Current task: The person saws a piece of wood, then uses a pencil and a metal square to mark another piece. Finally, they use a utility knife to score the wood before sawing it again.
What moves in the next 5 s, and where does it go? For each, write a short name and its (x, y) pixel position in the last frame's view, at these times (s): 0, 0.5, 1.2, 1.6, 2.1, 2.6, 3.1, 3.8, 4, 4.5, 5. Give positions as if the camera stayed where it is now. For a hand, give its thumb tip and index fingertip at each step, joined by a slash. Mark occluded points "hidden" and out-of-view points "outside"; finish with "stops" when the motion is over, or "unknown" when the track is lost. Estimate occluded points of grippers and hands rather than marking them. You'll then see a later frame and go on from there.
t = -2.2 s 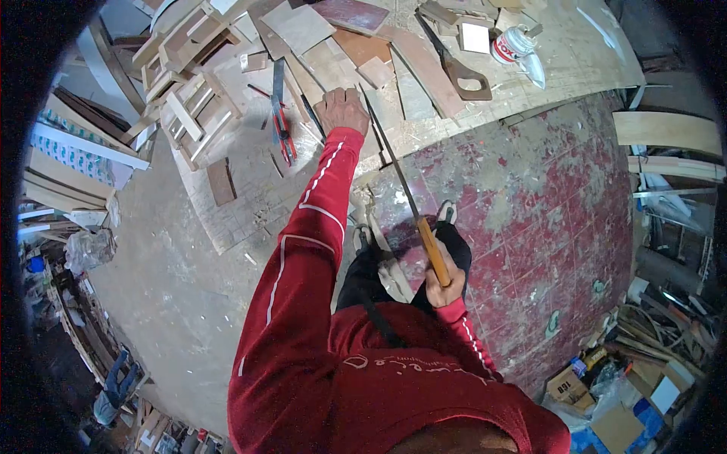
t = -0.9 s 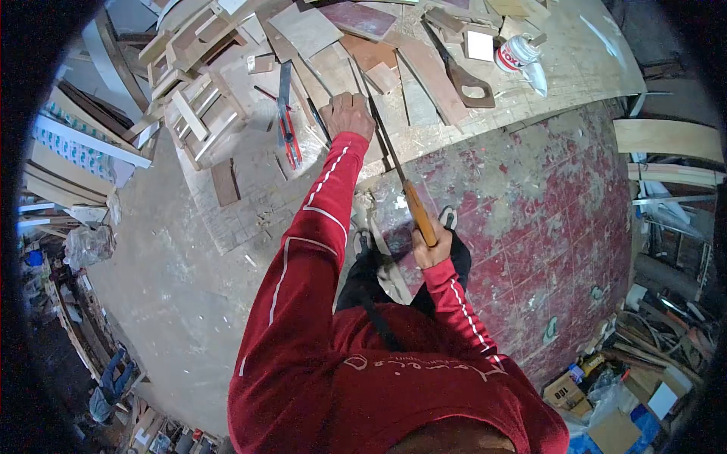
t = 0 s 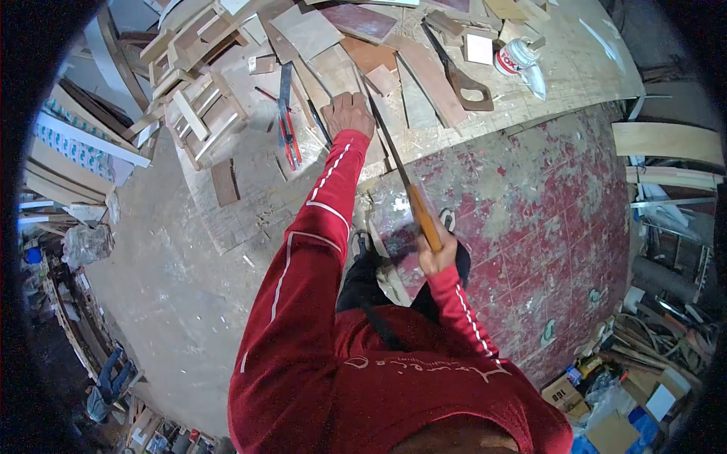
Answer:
hand saw with orange wooden handle: (399, 165) (410, 193) (406, 185) (408, 187) (402, 171) (396, 157) (408, 190) (398, 165) (405, 183) (419, 197) (408, 183)
right hand: (421, 241)/(427, 213) (429, 257)/(431, 233) (429, 249)/(431, 225) (431, 255)/(432, 232) (430, 240)/(430, 217) (423, 231)/(423, 206) (432, 259)/(437, 231) (424, 241)/(424, 218) (427, 261)/(432, 234) (434, 271)/(441, 242) (429, 258)/(435, 229)

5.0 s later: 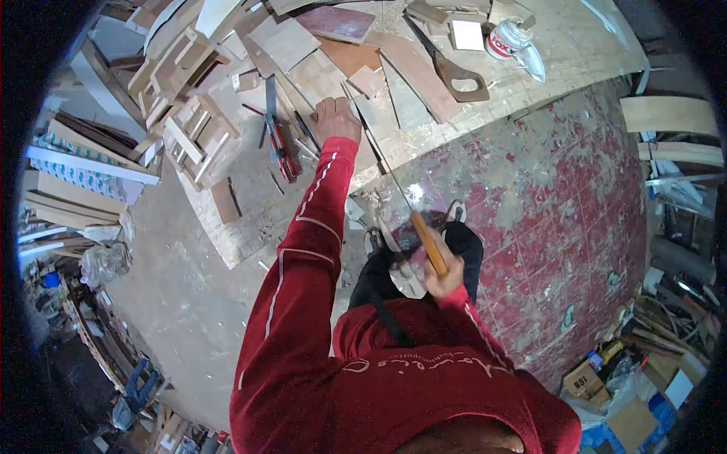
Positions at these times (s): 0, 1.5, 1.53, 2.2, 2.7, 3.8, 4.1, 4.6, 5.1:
hand saw with orange wooden handle: (399, 190) (423, 153) (425, 151) (437, 82) (417, 69) (417, 85) stops
red utility knife: (282, 154) (282, 154) (282, 154) (282, 154) (282, 154) (277, 138) (272, 143) (377, 140) (380, 159)
small pale plywood square: hidden (353, 117) (355, 115) (353, 119) (336, 138) (259, 197) (255, 199) (314, 150) (338, 142)
left hand: (346, 108)/(345, 107) (345, 103)/(343, 97) (345, 102)/(342, 96) (352, 137)/(346, 105) (346, 156)/(322, 117) (277, 200)/(238, 192) (274, 200)/(234, 195) (324, 164)/(299, 133) (344, 160)/(328, 121)
right hand: (429, 263)/(433, 233) (447, 232)/(455, 208) (449, 229)/(457, 206) (444, 140)/(460, 115) (405, 138)/(424, 103) (284, 171)/(297, 149) (280, 164)/(293, 151) (379, 166)/(376, 161) (377, 172)/(386, 168)

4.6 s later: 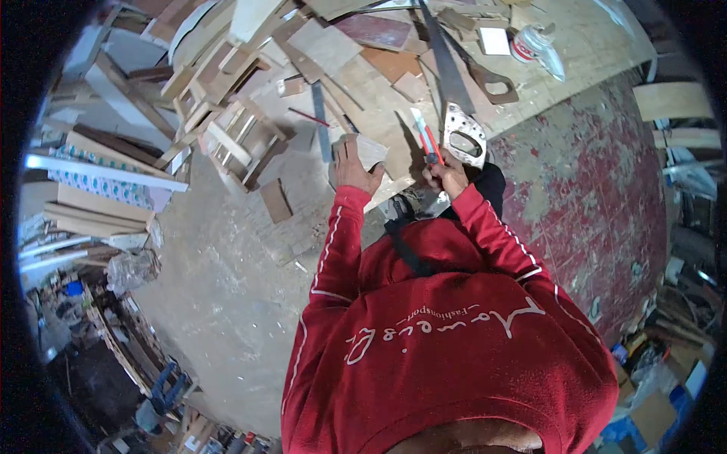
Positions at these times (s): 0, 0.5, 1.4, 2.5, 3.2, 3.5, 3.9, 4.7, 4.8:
red utility knife: (427, 141) (430, 158) (430, 167) (418, 136) (319, 113) (305, 122) (309, 144) stops
red pencil: (309, 117) (309, 117) (309, 117) (309, 117) (309, 117) (309, 117) (302, 114) (447, 101) (460, 102)
small pale plywood square: (368, 151) (387, 143) (388, 146) (377, 156) hidden hidden hidden (356, 129) (348, 131)
left hand: (377, 164)/(354, 134) (393, 160)/(378, 124) (390, 162)/(374, 130) (369, 140)/(366, 141) (384, 171)/(376, 148) (398, 171)/(385, 150) unknown
right hand: (429, 165)/(426, 160) (426, 170)/(433, 166) (431, 180)/(438, 182) (401, 147)/(406, 144) (327, 118)/(336, 119) (312, 127)/(323, 124) (321, 123)/(322, 115) (420, 108)/(421, 107) (451, 112)/(450, 104)

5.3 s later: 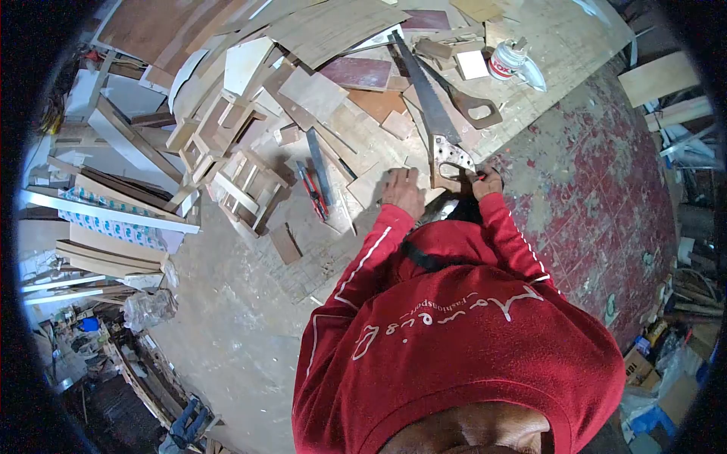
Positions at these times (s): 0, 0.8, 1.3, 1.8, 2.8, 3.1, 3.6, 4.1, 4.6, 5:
hand saw with orange wooden handle: (440, 123) (440, 74) stops
red pencil: (482, 174) (480, 125) (489, 138) (494, 152) (459, 163) (447, 163) (437, 199) (484, 195) (481, 209) (472, 210)
metal try square: (319, 166) (319, 166) (313, 146) (305, 142) (315, 145) (324, 164) (402, 212) (433, 160) (437, 154) (435, 164)
thin tan plywood piece: (407, 182) (399, 195) stops
left hand: (421, 192)/(412, 171) (339, 188)/(329, 181) (322, 163)/(316, 162) (316, 157)/(306, 156) (318, 159)/(313, 156) (325, 187)/(317, 167) (384, 222)/(389, 198) (345, 180)/(330, 162) (385, 194)/(374, 164) (393, 191)/(384, 159)
right hand: (465, 172)/(471, 168) (469, 116)/(475, 114) (483, 128)/(485, 124) (484, 145)/(481, 139) (442, 158)/(442, 156) (426, 161)/(430, 171) (423, 209)/(413, 190) (467, 188)/(466, 181) (468, 193)/(465, 188) (459, 196)/(456, 191)

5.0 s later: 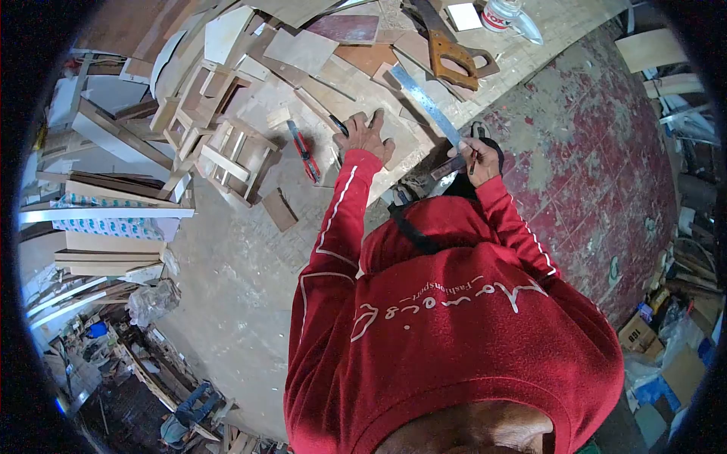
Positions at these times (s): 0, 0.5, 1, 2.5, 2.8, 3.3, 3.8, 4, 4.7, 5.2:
red pencil: (474, 161) (494, 164) (486, 155) (433, 120) (421, 113) (407, 135) (392, 137) (389, 137) (416, 144) (400, 137)
metal try square: (432, 111) (462, 103) (452, 100) (414, 70) stops
small pale plywood square: (366, 136) (368, 138) (386, 121) (381, 124) (375, 125) stops
thin tan plywood piece: (398, 148) (408, 123) (397, 148) stops
left hand: (389, 144)/(377, 112) (427, 131)/(405, 98) (403, 132)/(372, 96) (397, 136)/(356, 104) (395, 135)/(352, 106) (385, 131)/(358, 110) (384, 128)/(356, 109) (381, 127)/(355, 109) (386, 138)/(359, 112) (384, 134)/(356, 112)
right hand: (459, 146)/(456, 140) (484, 144)/(479, 140) (476, 137)/(471, 135) (417, 107)/(414, 108) (403, 110)/(403, 116) (393, 129)/(393, 125) (384, 137)/(378, 126) (381, 137)/(373, 126) (405, 138)/(400, 131) (393, 141)/(392, 131)

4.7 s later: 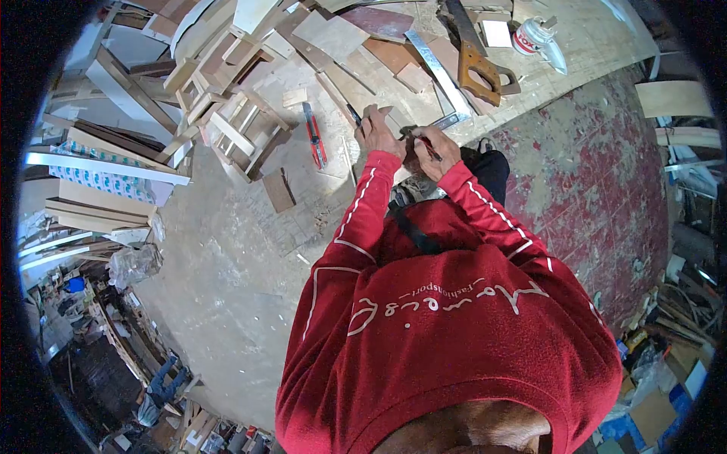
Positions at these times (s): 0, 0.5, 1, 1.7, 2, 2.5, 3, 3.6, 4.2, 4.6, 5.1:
red pencil: (429, 148) (415, 138) (406, 143) (465, 139) (476, 109) (474, 108) (469, 110) (463, 111) (438, 119) (436, 137) (429, 178)
metal try square: (440, 75) (440, 75) (440, 75) (440, 75) (440, 75) (440, 75) (440, 75) (439, 76) (439, 78) (429, 84) (406, 118)
small pale plywood square: (390, 123) (389, 119) (388, 118) (390, 130) (390, 130) (390, 130) (390, 130) (385, 135) (384, 132) (395, 121) (371, 138)
thin tan plywood piece: (410, 150) (410, 150) (410, 150) (410, 150) (410, 150) (410, 150) (410, 150) (410, 150) (410, 150) (410, 150) (402, 166)
left hand: (400, 136)/(379, 106) (398, 133)/(375, 106) (387, 123)/(374, 104) (357, 105)/(323, 84) (358, 105)/(331, 81) (345, 99)/(314, 77) (360, 115)/(341, 93) (397, 153)/(379, 127) (394, 150)/(381, 127) (404, 138)/(390, 121) (402, 125)/(404, 121)
right hand: (420, 140)/(416, 132) (407, 141)/(408, 130) (401, 142)/(405, 133) (456, 127)/(457, 119) (453, 125)/(463, 115) (456, 125)/(464, 118) (455, 126)/(462, 117) (452, 126)/(457, 118) (443, 132)/(433, 122) (443, 149)/(431, 142) (433, 187)/(422, 181)

